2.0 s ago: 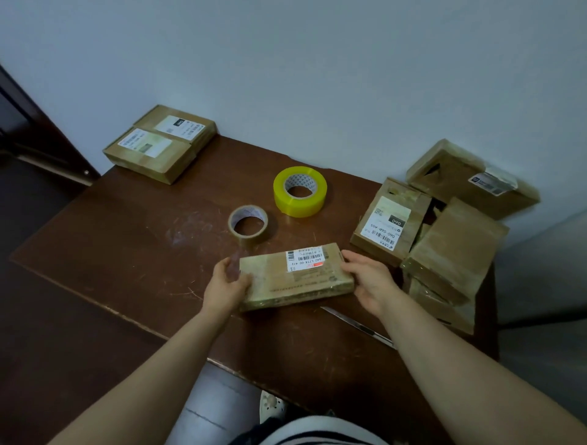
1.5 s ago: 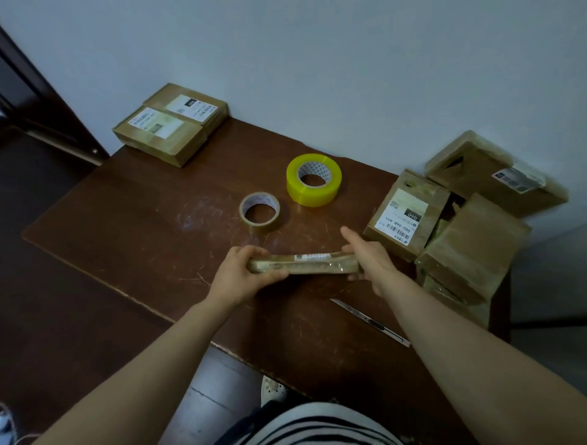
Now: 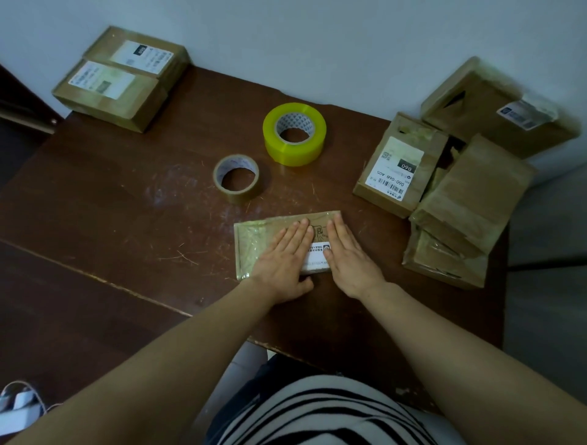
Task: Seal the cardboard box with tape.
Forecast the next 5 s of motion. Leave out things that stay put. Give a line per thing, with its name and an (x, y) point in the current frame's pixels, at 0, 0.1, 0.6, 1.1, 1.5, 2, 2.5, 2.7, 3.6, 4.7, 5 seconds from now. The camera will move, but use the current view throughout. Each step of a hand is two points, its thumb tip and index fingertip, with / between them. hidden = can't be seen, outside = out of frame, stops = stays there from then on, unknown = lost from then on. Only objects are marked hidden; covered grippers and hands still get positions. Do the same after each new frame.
small brown tape roll: (237, 178) (237, 178) (237, 178) (237, 178) (236, 174) (320, 201) (382, 238) (392, 245) (356, 240) (362, 257) (363, 239)
left hand: (315, 275)/(311, 221) (315, 276)/(312, 221) (331, 272)/(324, 217) (317, 276)/(312, 223) (246, 198)/(244, 172) (302, 193)/(314, 193) (334, 222)/(365, 194) (361, 236)/(376, 211) (326, 206)/(332, 216) (327, 214)/(337, 224) (331, 207)/(336, 212)
right hand: (324, 248)/(329, 218) (325, 247)/(329, 219) (324, 247)/(329, 218) (324, 248)/(330, 218) (323, 244)/(330, 216) (349, 218)/(346, 181) (387, 220)/(376, 202) (388, 227)/(381, 223) (377, 279)/(383, 266) (370, 243)/(375, 233) (362, 254)/(371, 245)

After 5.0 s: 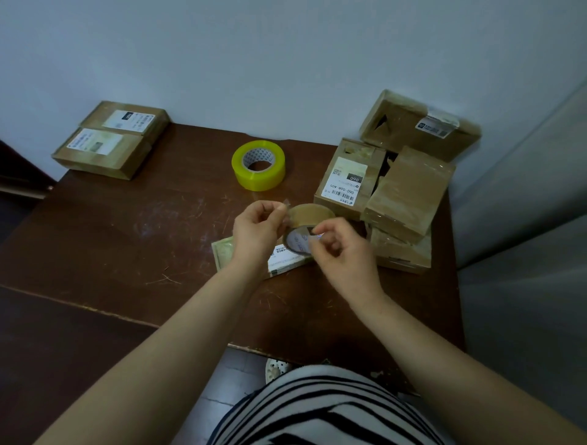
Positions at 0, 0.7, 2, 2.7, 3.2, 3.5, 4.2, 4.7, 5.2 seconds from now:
small brown tape roll: (308, 228) (303, 276) (289, 237) (287, 234) (286, 232) (293, 251) (310, 289) stops
left hand: (281, 208)/(284, 210) (302, 249)/(299, 239) (278, 208)/(276, 212) (275, 217)/(274, 221) (283, 221)/(284, 220) (283, 220)/(283, 219) (300, 217)/(290, 213) (308, 204)/(293, 215) (313, 232)/(310, 210)
right hand: (308, 239)/(313, 231) (305, 260)/(301, 248) (290, 229)/(291, 234) (287, 224)/(289, 227) (284, 224)/(285, 229) (287, 244)/(286, 229) (298, 261)/(300, 276) (296, 264)/(299, 273) (296, 259)/(299, 272)

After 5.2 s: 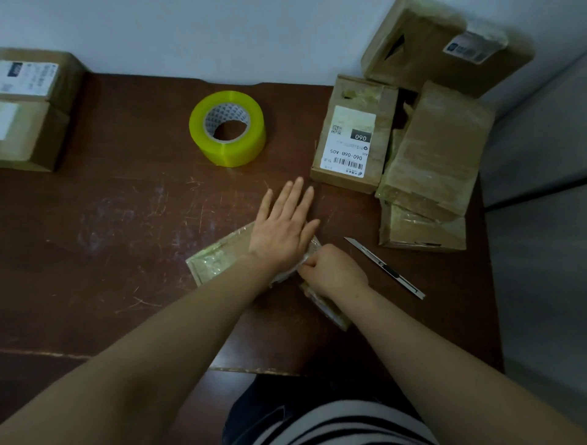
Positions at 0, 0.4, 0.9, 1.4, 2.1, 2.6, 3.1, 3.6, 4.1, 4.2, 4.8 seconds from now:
small flat cardboard box with labels: (254, 255) (251, 254) (252, 271) (243, 270) (237, 277) (233, 283) (228, 265) (232, 264) (232, 266) (231, 267) (229, 276)
small brown tape roll: (327, 305) (328, 305) (332, 307) (310, 291) (300, 283) (297, 285) (256, 241) (314, 302) hidden hidden hidden
left hand: (317, 221)/(308, 188) (297, 216)/(273, 184) (292, 276)/(279, 235) (267, 248)/(258, 224) (307, 195)/(290, 221) (245, 254)/(238, 230) (280, 293)/(226, 219) (279, 288)/(230, 216) (249, 218)/(244, 216) (250, 215)/(247, 217) (286, 262)/(283, 238)
right hand: (301, 261)/(307, 278) (300, 266)/(303, 277) (308, 273)/(305, 285) (290, 267)/(304, 242) (277, 252)/(291, 242) (266, 248)/(282, 243) (242, 250)/(236, 211) (292, 287)/(288, 277) (284, 298)/(281, 283) (283, 298)/(280, 283) (295, 309)/(297, 300)

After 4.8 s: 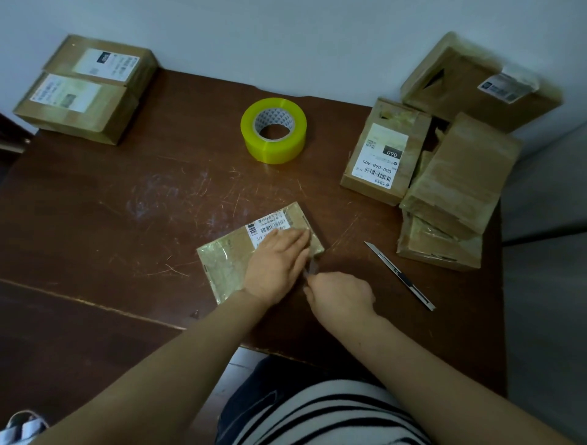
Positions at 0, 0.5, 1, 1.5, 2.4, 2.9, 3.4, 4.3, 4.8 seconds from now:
small flat cardboard box with labels: (260, 252) (259, 249) (260, 257) (260, 259) (276, 254) (273, 258) (259, 265) (260, 253) (261, 251)
small brown tape roll: hidden hidden hidden (335, 312) (315, 285) (317, 280) (285, 227) (327, 285) hidden
left hand: (309, 252)/(309, 231) (300, 237)/(287, 207) (306, 261)/(306, 228) (294, 274)/(291, 234) (333, 200)/(315, 230) (298, 263)/(294, 221) (268, 235)/(254, 195) (296, 278)/(252, 215) (295, 280)/(252, 215)
right hand: (312, 294)/(314, 289) (309, 287)/(315, 289) (310, 285)/(312, 286) (308, 275)/(294, 259) (299, 257)/(318, 259) (296, 250)/(316, 251) (285, 219)/(284, 204) (309, 265)/(301, 254) (315, 270)/(316, 276)

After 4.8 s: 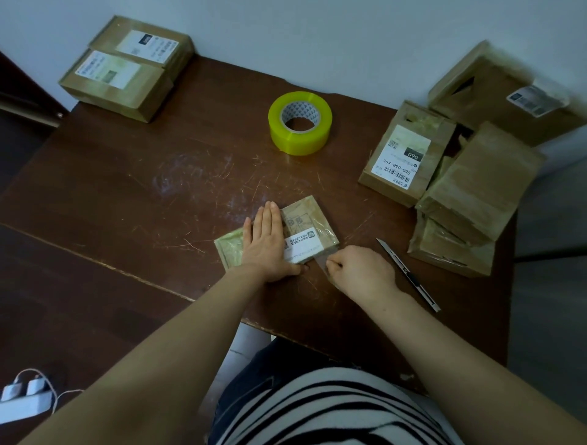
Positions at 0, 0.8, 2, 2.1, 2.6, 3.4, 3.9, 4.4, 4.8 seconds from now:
small brown tape roll: hidden hidden (347, 272) (342, 266) (325, 250) (325, 246) (300, 197) (308, 201) (354, 269)
left hand: (306, 268)/(270, 201) (314, 177)/(300, 190) (306, 242)/(305, 209) (306, 237)/(303, 201) (299, 228)/(298, 197) (318, 209)/(312, 185) (265, 195)/(265, 175) (304, 242)/(272, 204) (305, 243)/(274, 204)
right hand: (327, 259)/(327, 265) (326, 256)/(328, 257) (331, 233)/(324, 240) (331, 232)/(315, 214) (317, 227)/(334, 227) (316, 221)/(333, 222) (296, 192)/(305, 175) (303, 199)/(304, 166) (333, 235)/(328, 240)

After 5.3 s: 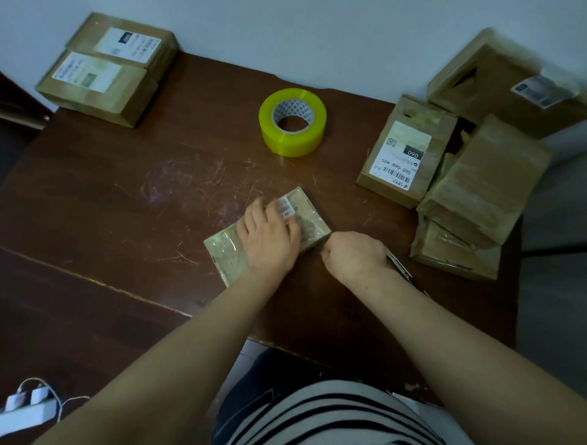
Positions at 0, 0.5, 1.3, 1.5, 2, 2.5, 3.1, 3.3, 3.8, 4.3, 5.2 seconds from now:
small flat cardboard box with labels: (267, 237) (275, 249) (265, 253) (270, 245) (282, 249) (266, 247) (258, 241) (260, 239) (264, 236) (274, 245) (260, 247)
small brown tape roll: hidden hidden hidden hidden (338, 254) (299, 206) (294, 215) (324, 283) (332, 301) hidden hidden
left hand: (293, 214)/(270, 194) (310, 170)/(291, 183) (322, 215)/(307, 176) (319, 282)/(298, 226) (306, 234)/(303, 201) (277, 204)/(275, 192) (301, 262)/(267, 202) (301, 261)/(266, 201) (299, 227)/(262, 195) (309, 175)/(291, 191) (329, 227)/(308, 189)
right hand: (326, 250)/(328, 252) (330, 253)/(329, 257) (327, 251)/(328, 253) (329, 247)/(329, 254) (328, 233)/(324, 196) (295, 201)/(291, 186) (292, 204)/(297, 218) (312, 265)/(309, 229) (311, 268)/(310, 275) (306, 270)/(307, 273) (310, 273)/(307, 266)

